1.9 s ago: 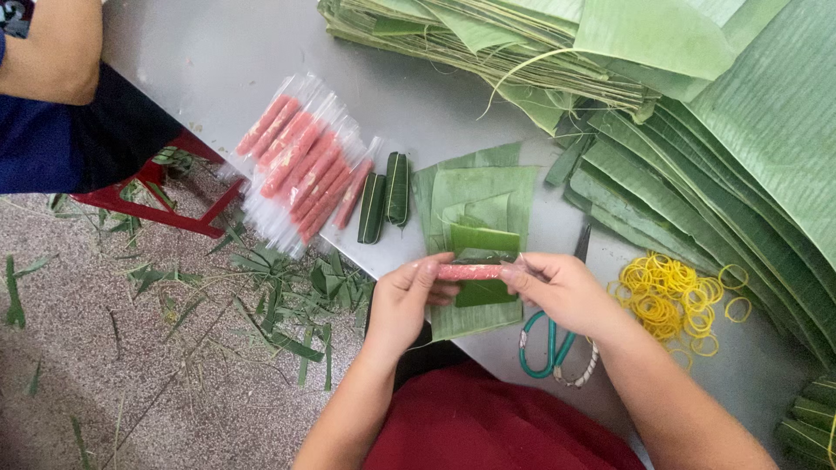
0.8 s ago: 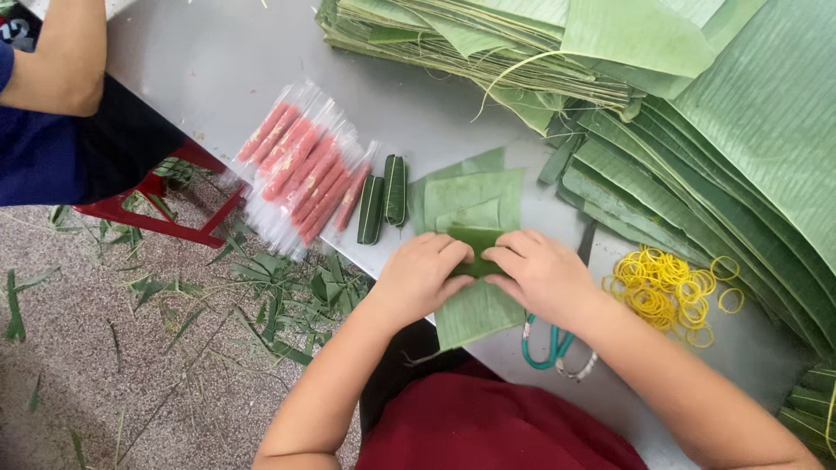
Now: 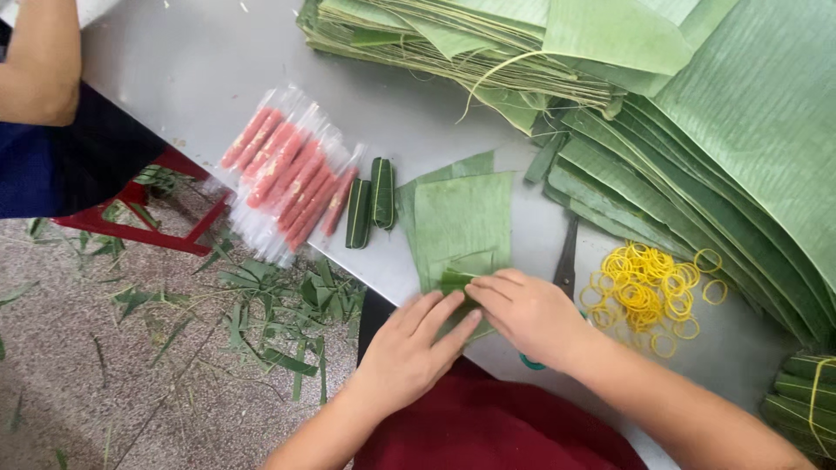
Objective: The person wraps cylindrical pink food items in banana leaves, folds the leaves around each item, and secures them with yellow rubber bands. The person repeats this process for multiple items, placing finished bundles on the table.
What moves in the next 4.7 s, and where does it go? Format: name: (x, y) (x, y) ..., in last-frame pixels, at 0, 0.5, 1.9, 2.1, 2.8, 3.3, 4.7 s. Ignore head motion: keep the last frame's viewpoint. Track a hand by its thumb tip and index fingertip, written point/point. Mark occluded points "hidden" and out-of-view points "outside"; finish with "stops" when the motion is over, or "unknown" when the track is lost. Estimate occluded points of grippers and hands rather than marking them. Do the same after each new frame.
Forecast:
small folded banana leaf: (458, 281) (474, 291) hidden hidden hidden hidden hidden
banana leaf wrapper: (464, 248) (464, 248) (460, 267) (462, 264) (476, 306) (467, 284) (493, 308)
teal-handled scissors: (562, 290) (616, 276) (606, 284) stops
left hand: (455, 350)/(466, 309) (445, 346)/(465, 302) (457, 281)/(455, 264) (463, 262)/(460, 234) (500, 326)/(497, 282) (495, 290)/(471, 242) (503, 340)/(501, 277)
right hand: (488, 315)/(472, 287) (536, 332)/(534, 273) (477, 287)/(471, 259) (484, 267)/(477, 242) (512, 292)/(484, 251) (481, 336)/(459, 295) (510, 343)/(502, 309)

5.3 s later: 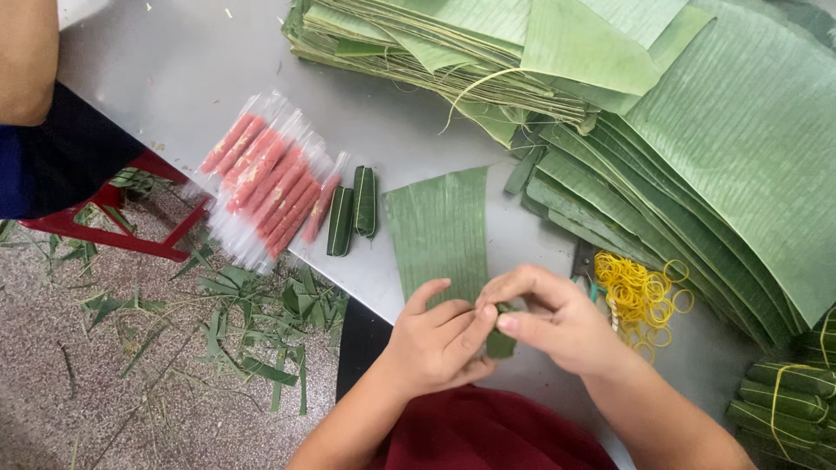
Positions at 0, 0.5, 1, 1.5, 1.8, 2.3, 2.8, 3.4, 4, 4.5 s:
banana leaf wrapper: (500, 332) (507, 340) (485, 325) (444, 310) (455, 290) (481, 382) (501, 444) (470, 263) (482, 303) (502, 327)
yellow rubber band: hidden hidden hidden (485, 312) (466, 305) (470, 288) (498, 259) (497, 264) (498, 261) (496, 300)
left hand: (494, 355)/(498, 305) (520, 392)/(488, 289) (495, 379)/(466, 271) (430, 362)/(473, 272) (474, 337)/(439, 249) (469, 282)/(470, 264) (498, 461)/(520, 424) (482, 277)/(480, 238) (475, 348)/(469, 252) (481, 328)/(508, 292)
right hand: (506, 324)/(499, 308) (576, 298)/(573, 278) (666, 275)/(672, 273) (504, 310)/(500, 308) (497, 358)/(495, 353) (478, 300)/(468, 288) (497, 279)/(490, 258) (478, 323)/(479, 273) (501, 340)/(489, 270) (493, 344)/(488, 315)

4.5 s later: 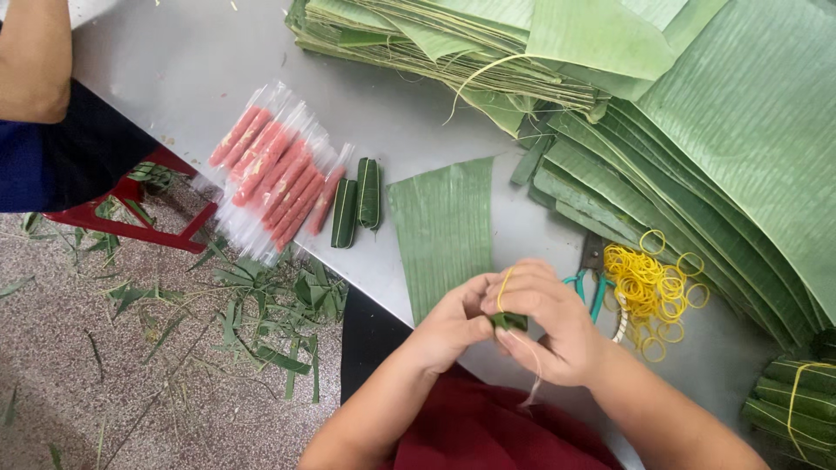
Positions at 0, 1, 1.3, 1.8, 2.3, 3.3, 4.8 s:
banana leaf wrapper: (508, 317) (533, 311) (547, 311) (494, 293) (483, 278) (461, 278) (326, 180)
yellow rubber band: (503, 290) (508, 271) (510, 262) (501, 264) (467, 284) (458, 283) hidden
light green banana leaf piece: (594, 37) (594, 37) (594, 37) (594, 37) (594, 37) (594, 37) (403, 225)
left hand: (487, 317)/(516, 283) (505, 338)/(515, 272) (529, 341)/(506, 267) (483, 371)/(491, 251) (476, 333)/(485, 233) (496, 322)/(434, 231) (400, 233)/(400, 203)
right hand: (499, 334)/(494, 304) (524, 293)/(509, 284) (521, 281)/(503, 276) (554, 254)/(517, 264) (489, 340)/(494, 338) (499, 317)/(470, 291) (452, 330)/(444, 329)

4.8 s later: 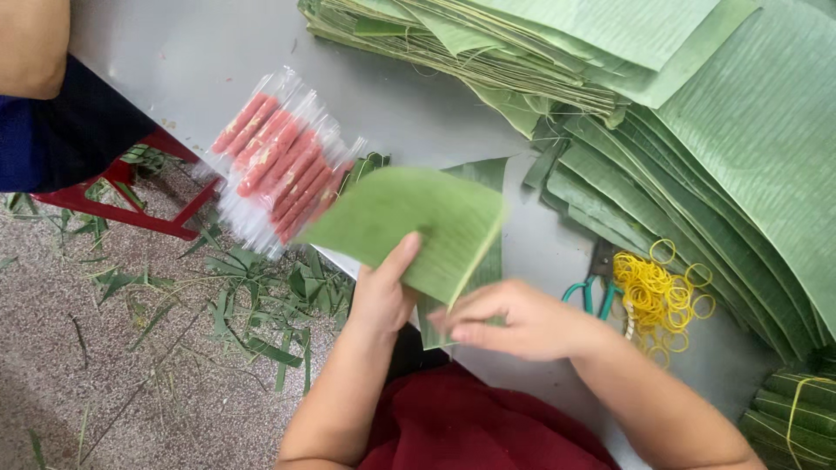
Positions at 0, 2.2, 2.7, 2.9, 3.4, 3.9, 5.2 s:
light green banana leaf piece: (415, 228) (392, 229) (405, 188) (375, 191) (326, 222) (449, 236) (468, 328)
light green banana leaf strip: hidden hidden hidden (468, 178) (623, 36) (610, 39) (610, 39)
left hand: (413, 237)/(411, 205) (370, 226)/(392, 202) (411, 229)/(416, 206) (388, 231)/(400, 231) (363, 246)/(371, 228) (451, 255)/(460, 254) (473, 300)/(480, 287)
right hand: (463, 337)/(453, 335) (419, 70)/(412, 63) (488, 209)/(488, 202) (516, 191)/(510, 200) (615, 86)/(653, 54) (477, 279)/(493, 282) (466, 325)/(475, 295)

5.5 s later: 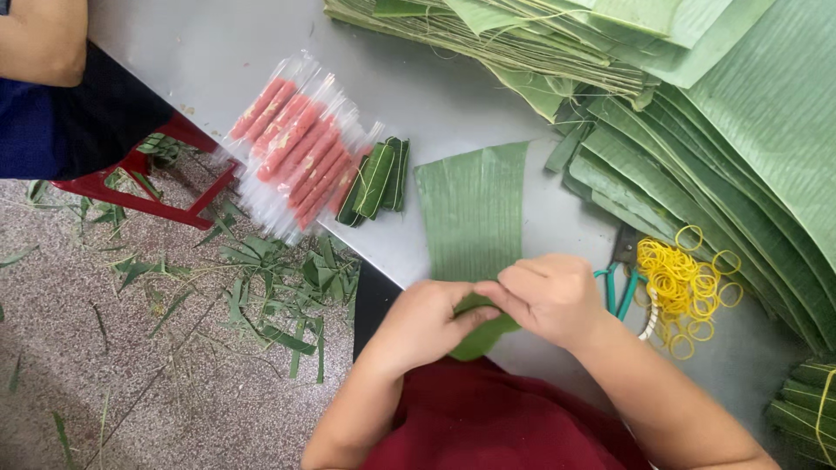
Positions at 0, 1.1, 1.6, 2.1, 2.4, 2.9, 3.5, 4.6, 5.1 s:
light green banana leaf piece: (479, 324) (470, 235) (469, 236) (470, 237) (470, 236) (470, 234) (470, 234) (470, 234) (476, 241)
pink sausage in clear plastic: (347, 181) (347, 181) (347, 181) (354, 178) (333, 206) (452, 248) (481, 260) (472, 278) (478, 272)
left hand: (488, 316)/(493, 303) (331, 192)/(321, 183) (338, 188)/(339, 173) (350, 199)/(338, 190) (340, 221)/(336, 206) (454, 265)/(466, 235) (455, 247)/(464, 245) (430, 278)/(425, 285) (462, 303)/(459, 271)
right hand: (481, 292)/(501, 285) (461, 293)/(456, 269) (462, 294)/(458, 274) (462, 295)/(457, 275) (462, 297)/(457, 275) (483, 266)/(464, 254) (494, 256)/(493, 251) (498, 271)/(505, 284) (489, 303)/(485, 276)

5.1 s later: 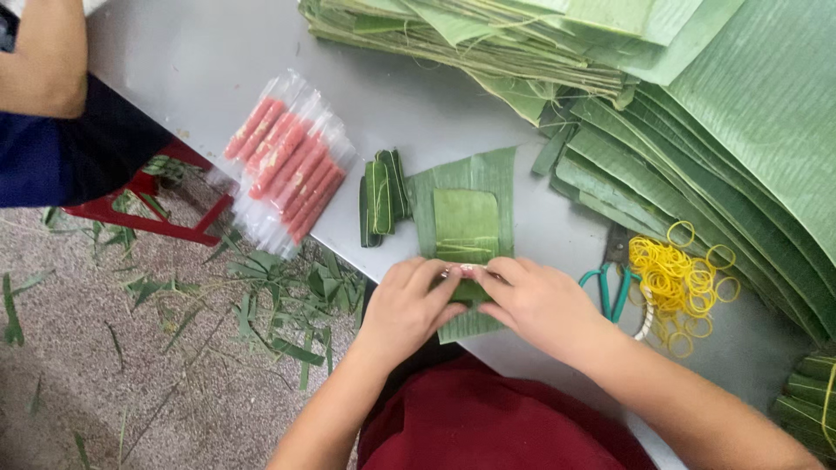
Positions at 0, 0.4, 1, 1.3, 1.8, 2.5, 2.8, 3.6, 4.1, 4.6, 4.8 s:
dark green banana leaf wrapper: (464, 239) (464, 239) (464, 239) (464, 239) (464, 239) (463, 230) (464, 228) (468, 230) (469, 229) (472, 286) (460, 285)
light green banana leaf piece: (466, 240) (465, 224) (453, 227) (459, 272) (464, 285) (461, 271) hidden hidden hidden hidden hidden
left hand: (457, 302)/(452, 271) (463, 267)/(460, 245) (470, 329)/(470, 303) (461, 355)/(471, 333) (463, 294)/(462, 274) (461, 310)/(472, 285) (462, 282)/(464, 267) (467, 280)/(463, 258) (459, 257)/(456, 225) (482, 295)/(483, 259) (478, 292)/(472, 254)
right hand: (484, 302)/(479, 275) (485, 267)/(483, 246) (485, 251)/(469, 225) (493, 296)/(474, 271) (481, 301)/(480, 281) (486, 307)/(479, 277) (482, 287)/(480, 268) (487, 278)/(481, 245) (482, 257)/(477, 226) (494, 280)/(475, 243) (486, 318)/(473, 272)

